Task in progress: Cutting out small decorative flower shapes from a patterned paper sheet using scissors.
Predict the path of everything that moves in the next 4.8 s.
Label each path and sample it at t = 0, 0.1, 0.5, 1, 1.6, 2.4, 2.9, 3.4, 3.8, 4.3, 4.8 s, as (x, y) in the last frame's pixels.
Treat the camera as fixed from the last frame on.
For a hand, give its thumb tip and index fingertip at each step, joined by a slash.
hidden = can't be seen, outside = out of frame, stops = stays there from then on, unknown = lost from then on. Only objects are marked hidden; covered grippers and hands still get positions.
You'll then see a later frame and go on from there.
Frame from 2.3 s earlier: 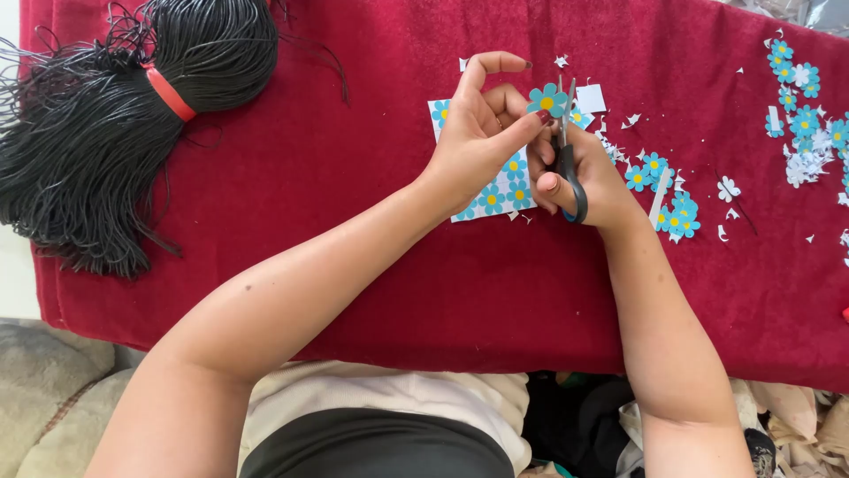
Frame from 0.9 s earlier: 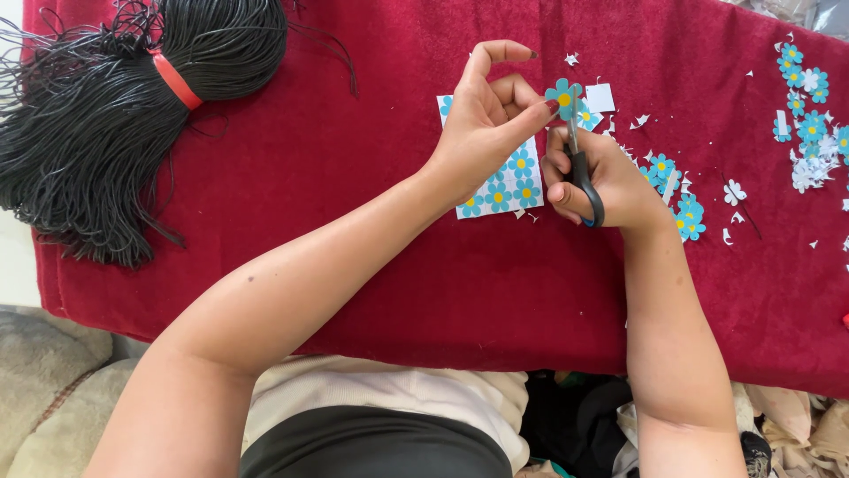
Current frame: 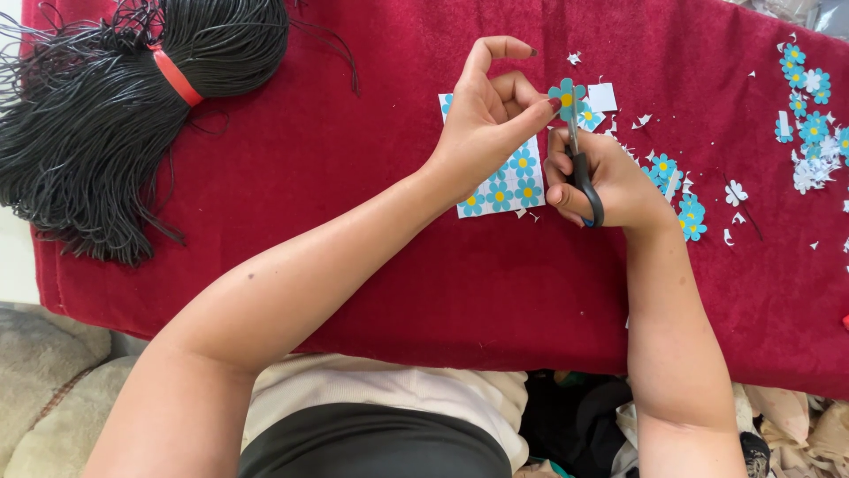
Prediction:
black-handled scissors: (578, 157) (579, 157) (573, 157) (644, 113) (638, 115) (576, 167) stops
blue paper flower cutout: (566, 100) (567, 99) (563, 94) (573, 117) (574, 111) (569, 107) (571, 110) (572, 108) (572, 105) stops
left hand: (553, 104)/(534, 57) (555, 104)/(533, 56) (551, 99)/(529, 51) (564, 116)/(567, 91) (563, 117)/(583, 84) (560, 101)/(589, 88) (562, 103)/(591, 92) (561, 103)/(588, 91) (560, 101)/(585, 84) stops
right hand: (544, 192)/(571, 174) (543, 192)/(572, 176) (548, 199)/(565, 175) (584, 135)/(607, 121) (593, 132)/(615, 128) (575, 210)/(561, 188) (567, 210)/(565, 186) (557, 207)/(565, 187) (555, 205)/(567, 182) (554, 202)/(568, 181) (549, 200)/(567, 180)

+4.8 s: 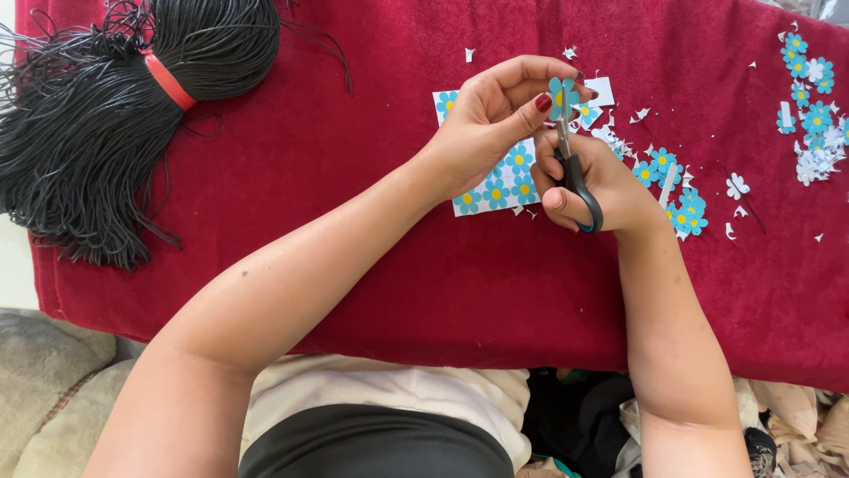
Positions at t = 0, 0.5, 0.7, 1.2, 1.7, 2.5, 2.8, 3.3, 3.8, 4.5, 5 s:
black-handled scissors: (568, 158) (570, 156) (578, 147) (577, 141) (574, 143) (573, 142) (573, 142) (572, 140) (591, 130) (715, 94) (768, 99)
blue paper flower cutout: (561, 98) (553, 85) (547, 73) (555, 99) (555, 108) (556, 109) (557, 109) (556, 107) (549, 94) (632, 117) hidden
left hand: (551, 101)/(574, 75) (545, 89)/(566, 60) (538, 81)/(554, 47) (552, 101)/(539, 82) (554, 107)/(541, 87) (555, 110)/(542, 90) (554, 108)/(541, 91) (553, 109)/(542, 92) (546, 94)/(546, 77) (544, 81)/(562, 68) (780, 364)/(823, 371)
right hand: (542, 198)/(561, 178) (567, 202)/(561, 180) (563, 193)/(563, 171) (552, 181)/(559, 157) (550, 180)/(559, 160) (539, 176)/(560, 160) (538, 177)/(560, 160) (537, 175)/(561, 159) (546, 162)/(576, 152) (646, 116)/(683, 100) (725, 80)/(751, 95)

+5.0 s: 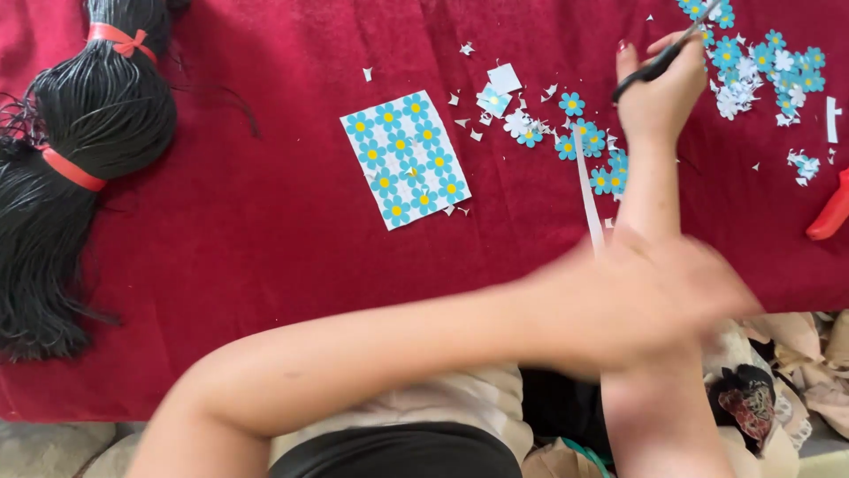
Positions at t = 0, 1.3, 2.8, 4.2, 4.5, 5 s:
black-handled scissors: (670, 53) (604, 50) (550, 69) (552, 64) (553, 61) (569, 66)
small paper square with one blue flower: (494, 100) (494, 100) (502, 88) (506, 65) (507, 65) (502, 73)
left hand: (703, 312)/(742, 312) (691, 304)/(680, 248) (709, 329)/(677, 249) (696, 302)/(680, 238) (723, 336)/(719, 330) (712, 322)/(711, 310)
right hand: (627, 43)/(653, 53) (557, 44)/(587, 42) (509, 102)/(521, 71) (506, 76)/(526, 59) (507, 72)/(526, 58) (499, 76)/(532, 60)

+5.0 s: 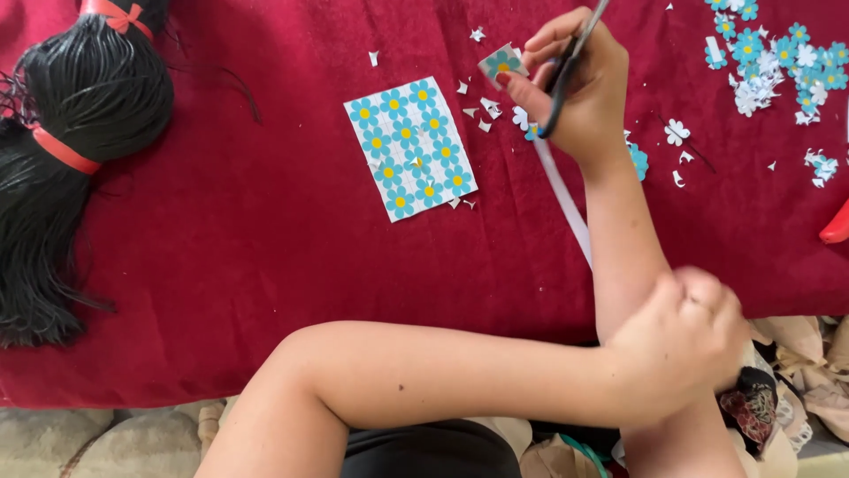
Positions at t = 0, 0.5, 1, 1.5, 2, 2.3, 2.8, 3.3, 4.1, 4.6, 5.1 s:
black-handled scissors: (572, 60) (524, 94) (518, 94) (515, 96) (518, 93) (528, 87) (538, 82) (545, 72) stops
small paper square with one blue flower: (501, 68) (475, 141) (467, 137) (465, 138) (469, 133) (474, 128) (481, 120) (484, 106) (488, 99) (488, 102) (484, 107)
left hand: (715, 325)/(713, 312) (697, 307)/(691, 268) (698, 315)/(690, 265) (698, 312)/(694, 259) (698, 319)/(698, 277) (707, 332)/(717, 283) (705, 302)/(697, 258) (704, 302)/(688, 263) (715, 316)/(718, 272) (704, 296)/(691, 257) (700, 300)/(687, 265)
right hand: (499, 71)/(534, 53) (477, 150)/(485, 118) (465, 145)/(480, 112) (463, 147)/(477, 114) (466, 143)/(481, 109) (473, 134)/(489, 105) (483, 126)/(497, 95) (486, 115)/(503, 81) (487, 109)/(508, 76) (488, 111)/(509, 78) (485, 116)/(504, 79)

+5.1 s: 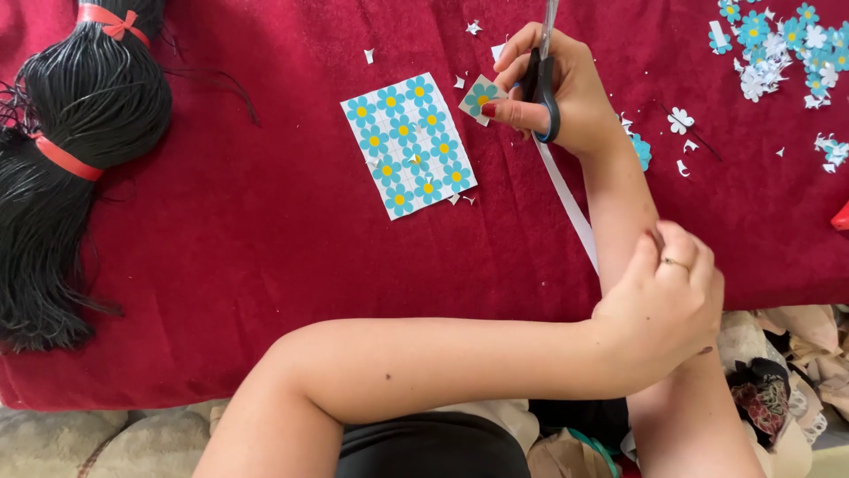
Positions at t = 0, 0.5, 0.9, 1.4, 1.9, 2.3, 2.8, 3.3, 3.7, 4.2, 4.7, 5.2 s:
black-handled scissors: (543, 62) (537, 67) (524, 76) (527, 75) (552, 61) (552, 66) (553, 68) (512, 116) (508, 132) (507, 137) (505, 64) (476, 112)
small paper square with one blue flower: (482, 100) (479, 104) (470, 112) (471, 112) (490, 96) (493, 105) (492, 104) (477, 94) (495, 118) (493, 119) (449, 55) (430, 52)
left hand: (705, 289)/(692, 254) (710, 300)/(698, 264) (718, 313)/(726, 272) (700, 309)/(701, 271) (615, 214)/(625, 226) (458, 96)/(470, 79) (475, 110)/(473, 90) (469, 93)/(474, 99) (489, 114)/(486, 127) (491, 117)/(484, 129) (445, 63)/(443, 44) (429, 62)/(416, 45)
right hand: (483, 109)/(501, 71) (477, 112)/(497, 78) (468, 119)/(487, 88) (468, 120)/(489, 86) (490, 106)/(513, 70) (496, 112)/(513, 79) (498, 106)/(513, 78) (473, 181)/(476, 115) (479, 191)/(488, 125) (512, 177)/(497, 116) (489, 115)/(477, 55) (466, 153)/(444, 87)

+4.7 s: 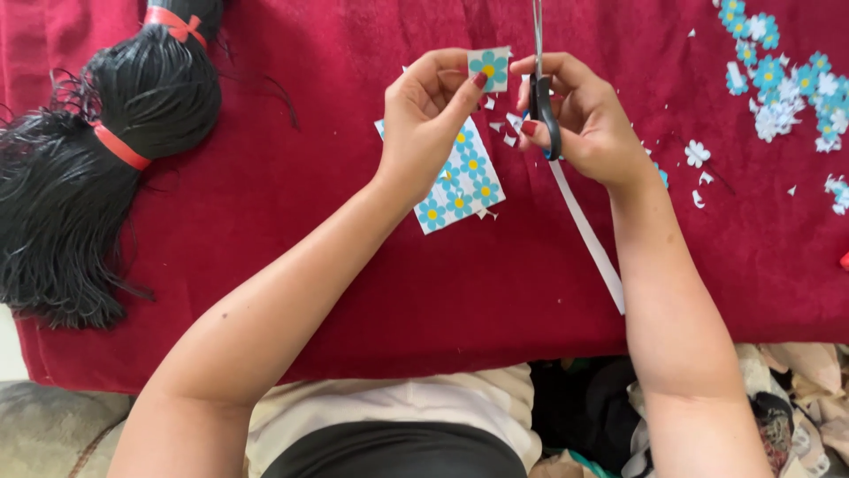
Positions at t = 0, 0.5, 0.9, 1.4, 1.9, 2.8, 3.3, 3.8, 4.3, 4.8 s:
black-handled scissors: (540, 82) (510, 125) (510, 134) (516, 129) (517, 131) (522, 134) (523, 134) (524, 136) stops
small paper square with one blue flower: (488, 70) (471, 66) (484, 80) (492, 84) (493, 84) (496, 85) stops
left hand: (484, 78)/(483, 60) (469, 75)/(458, 59) (486, 85)/(470, 79) (488, 95)/(478, 89) (490, 96)/(481, 87) (493, 96)/(486, 82) (492, 95)/(489, 79) (496, 94)/(485, 75) (494, 94)/(455, 35) (494, 97)/(454, 26)
right hand: (521, 129)/(513, 72) (498, 162)/(479, 100) (503, 174)/(484, 107) (512, 168)/(489, 106) (515, 172)/(489, 108) (515, 173)/(495, 104) (518, 178)/(496, 100) (521, 180)/(498, 106) (519, 178)/(499, 111) (523, 181)/(506, 113)

